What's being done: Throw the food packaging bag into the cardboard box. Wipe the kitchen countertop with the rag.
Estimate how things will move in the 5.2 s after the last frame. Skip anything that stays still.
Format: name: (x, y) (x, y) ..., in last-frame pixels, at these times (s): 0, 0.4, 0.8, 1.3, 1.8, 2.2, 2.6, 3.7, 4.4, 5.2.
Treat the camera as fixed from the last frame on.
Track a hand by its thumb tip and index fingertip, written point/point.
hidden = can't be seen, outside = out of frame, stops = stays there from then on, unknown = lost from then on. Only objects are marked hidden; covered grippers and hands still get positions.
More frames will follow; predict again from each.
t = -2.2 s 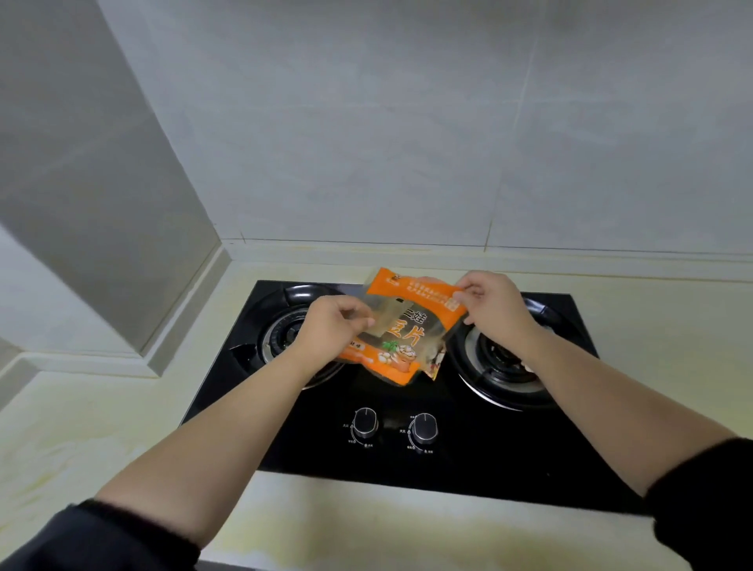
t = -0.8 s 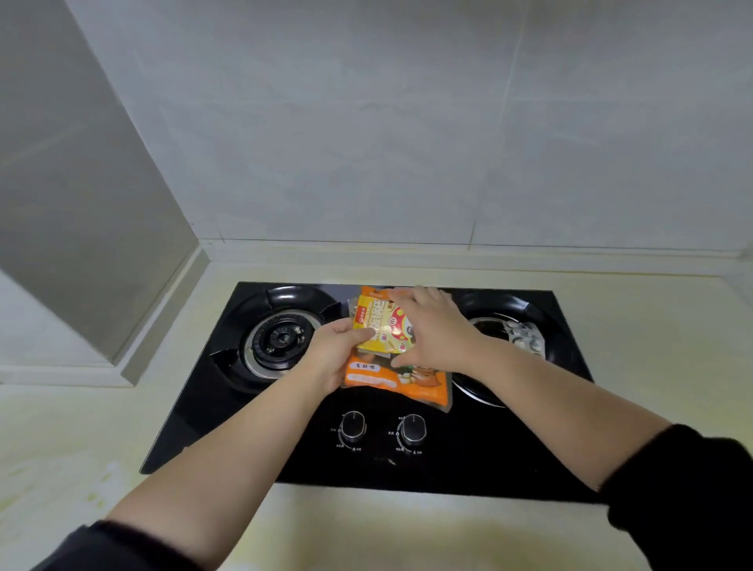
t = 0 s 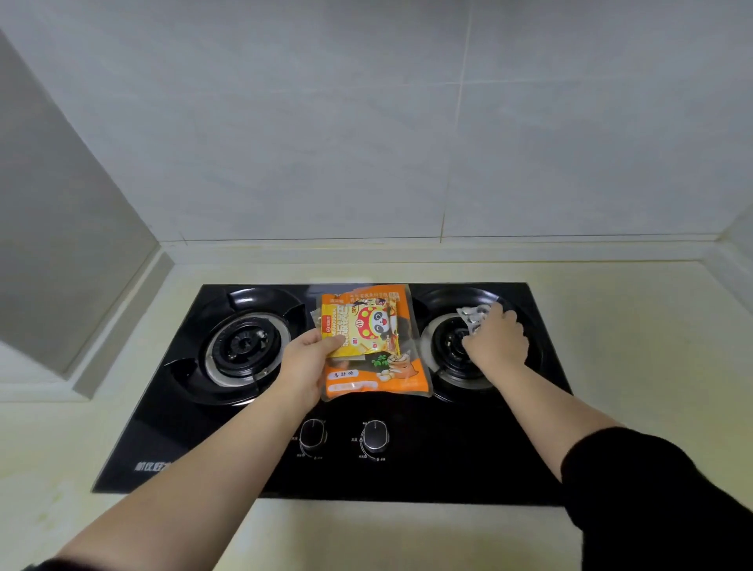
orange snack bag: (374, 341) (322, 367) (64, 550) hidden hidden hidden hidden hidden hidden hidden
small yellow snack packet: (358, 326) (286, 358) outside hidden hidden hidden hidden hidden hidden hidden
silver blister pack: (475, 318) (318, 336) outside hidden hidden hidden hidden hidden hidden hidden
left hand: (344, 340)/(346, 335) (275, 372)/(280, 367) outside unknown
right hand: (467, 338)/(493, 308) (321, 357)/(313, 313) outside unknown

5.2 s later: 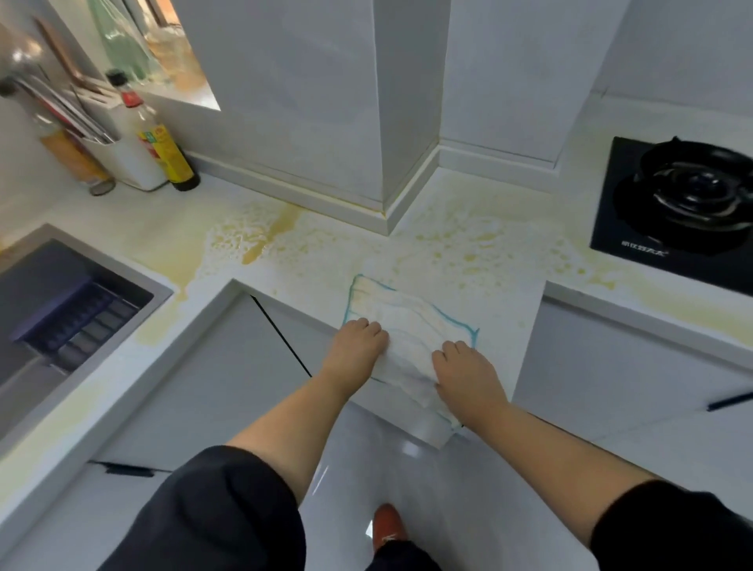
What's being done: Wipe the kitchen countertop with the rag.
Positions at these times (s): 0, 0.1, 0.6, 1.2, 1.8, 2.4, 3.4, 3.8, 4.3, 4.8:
white rag with blue trim: (409, 341) (410, 346) (351, 499) outside outside outside hidden outside outside outside
left hand: (348, 370)/(364, 360) (353, 374)/(363, 369) (299, 514)/(284, 531) unknown
right hand: (463, 409)/(450, 385) (464, 410)/(456, 394) (392, 469)/(405, 471) outside unknown

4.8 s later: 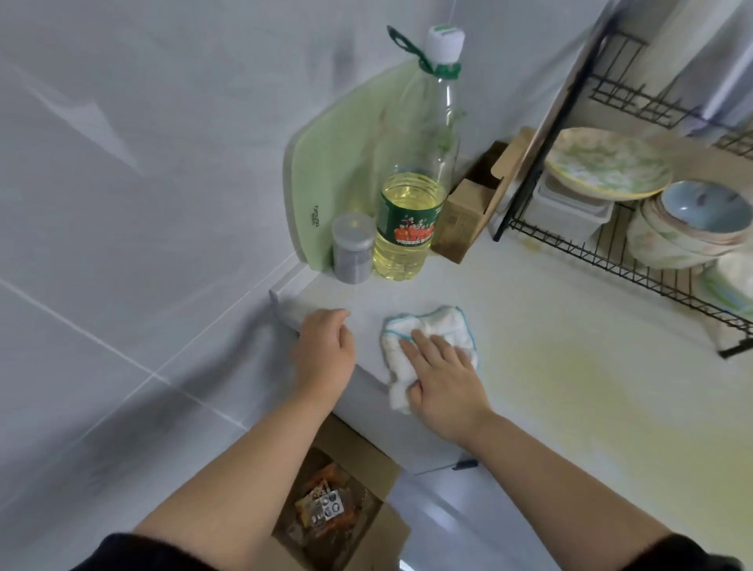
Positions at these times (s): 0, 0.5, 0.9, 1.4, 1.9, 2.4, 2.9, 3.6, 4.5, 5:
white rag with blue trim: (428, 351) (483, 335) (490, 309) (514, 282) (490, 316) (559, 434) (542, 382) (536, 260) (531, 282) (545, 282)
left hand: (337, 324)/(342, 313) (427, 344)/(419, 304) (426, 354)/(425, 320) (430, 348)/(435, 308) (423, 344)/(426, 304) (462, 359)/(460, 321) (471, 355)/(469, 318) (484, 320)/(471, 293) (486, 316)/(482, 281) (488, 321)/(485, 285)
right hand: (410, 383)/(406, 354) (465, 358)/(463, 313) (459, 317)/(472, 295) (481, 289)/(491, 268) (464, 335)/(460, 300) (551, 484)/(526, 422) (528, 422)/(509, 374) (511, 254)/(528, 236) (510, 294)/(510, 266) (519, 288)/(524, 264)

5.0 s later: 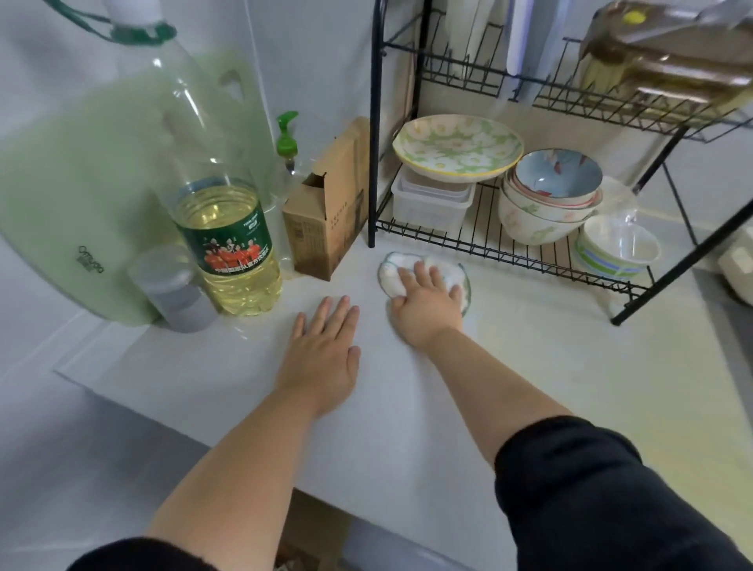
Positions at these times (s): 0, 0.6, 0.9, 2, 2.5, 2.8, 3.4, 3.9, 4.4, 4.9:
white rag with blue trim: (425, 283) (451, 267) (494, 271) (521, 449) (588, 536) (569, 394) (730, 546) (710, 556) (737, 545) (680, 539)
left hand: (354, 344)/(356, 299) (364, 355)/(367, 325) (370, 349)/(377, 305) (411, 448)/(404, 393) (506, 485)/(502, 436) (519, 503)/(501, 434) (505, 499)/(486, 433) (507, 493)/(492, 427) (503, 485)/(498, 426) (521, 505)/(498, 428)
right hand: (398, 295)/(402, 266) (423, 272)/(429, 247) (468, 275)/(479, 263) (540, 511)/(494, 435) outside/(549, 533) (545, 420)/(535, 371) outside/(673, 498) outside/(655, 527) outside/(678, 504) outside/(609, 490)

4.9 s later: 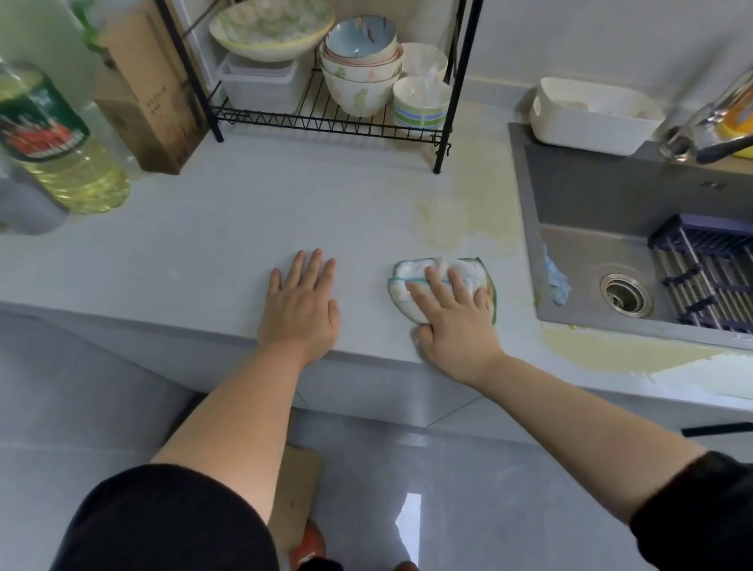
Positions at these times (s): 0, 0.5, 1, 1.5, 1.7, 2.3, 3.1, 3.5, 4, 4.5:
white rag with blue trim: (442, 291) (419, 285) (395, 194) (389, 166) (389, 168) (434, 196) (472, 181) (480, 152) (471, 127) (470, 115)
left hand: (334, 296)/(329, 257) (335, 290)/(330, 253) (332, 208)/(329, 186) (329, 191)/(325, 163) (330, 189)/(327, 161) (330, 191)/(329, 165) (405, 175)/(394, 153) (407, 169)/(394, 151) stops
right hand: (423, 324)/(409, 280) (407, 317)/(395, 280) (369, 206)/(378, 182) (363, 180)/(376, 169) (374, 200)/(381, 187) (418, 211)/(416, 192) (456, 187)/(455, 172) (469, 161)/(451, 152) (452, 140)/(441, 122) (450, 125)/(442, 109)

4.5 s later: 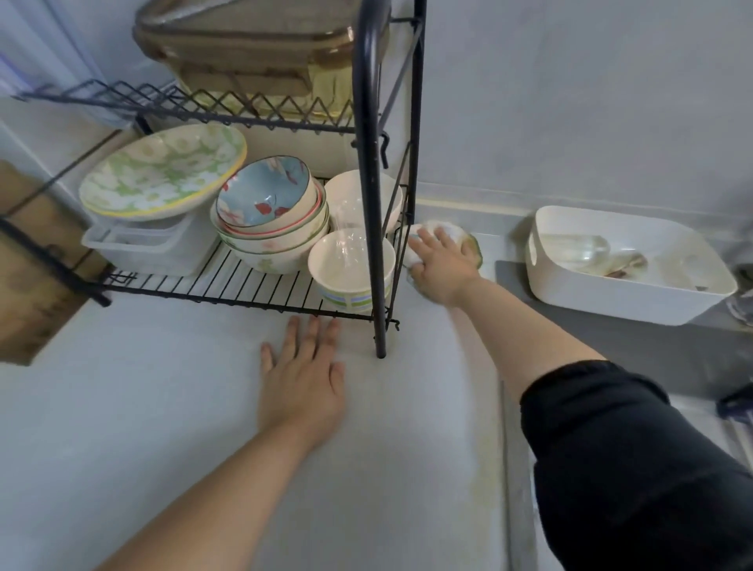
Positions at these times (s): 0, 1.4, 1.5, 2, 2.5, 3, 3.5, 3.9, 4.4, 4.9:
white rag with blue trim: (442, 251) (470, 389) (468, 460) (453, 367) (421, 548) (426, 466) (474, 450) (481, 481) outside outside
black wire dish rack with dishes: (235, 153) (235, 153) (235, 153) (235, 153) (235, 153) (235, 153) (235, 153) (235, 153) (195, 243) (200, 259)
left hand: (333, 361)/(331, 312) (337, 383)/(339, 338) (338, 401)/(338, 353) (342, 407)/(343, 356) (318, 460)/(334, 396) (327, 361)/(338, 297) (367, 277)/(368, 291) (293, 356)/(304, 374) (164, 464)/(186, 484) (6, 570)/outside
right hand: (415, 265)/(408, 240) (436, 393)/(451, 350) (440, 490)/(450, 432) (429, 358)/(438, 314) outside/(396, 475) (397, 466)/(410, 399) (450, 442)/(458, 389) (449, 427)/(470, 384) (393, 361)/(437, 282) (356, 343)/(366, 295)

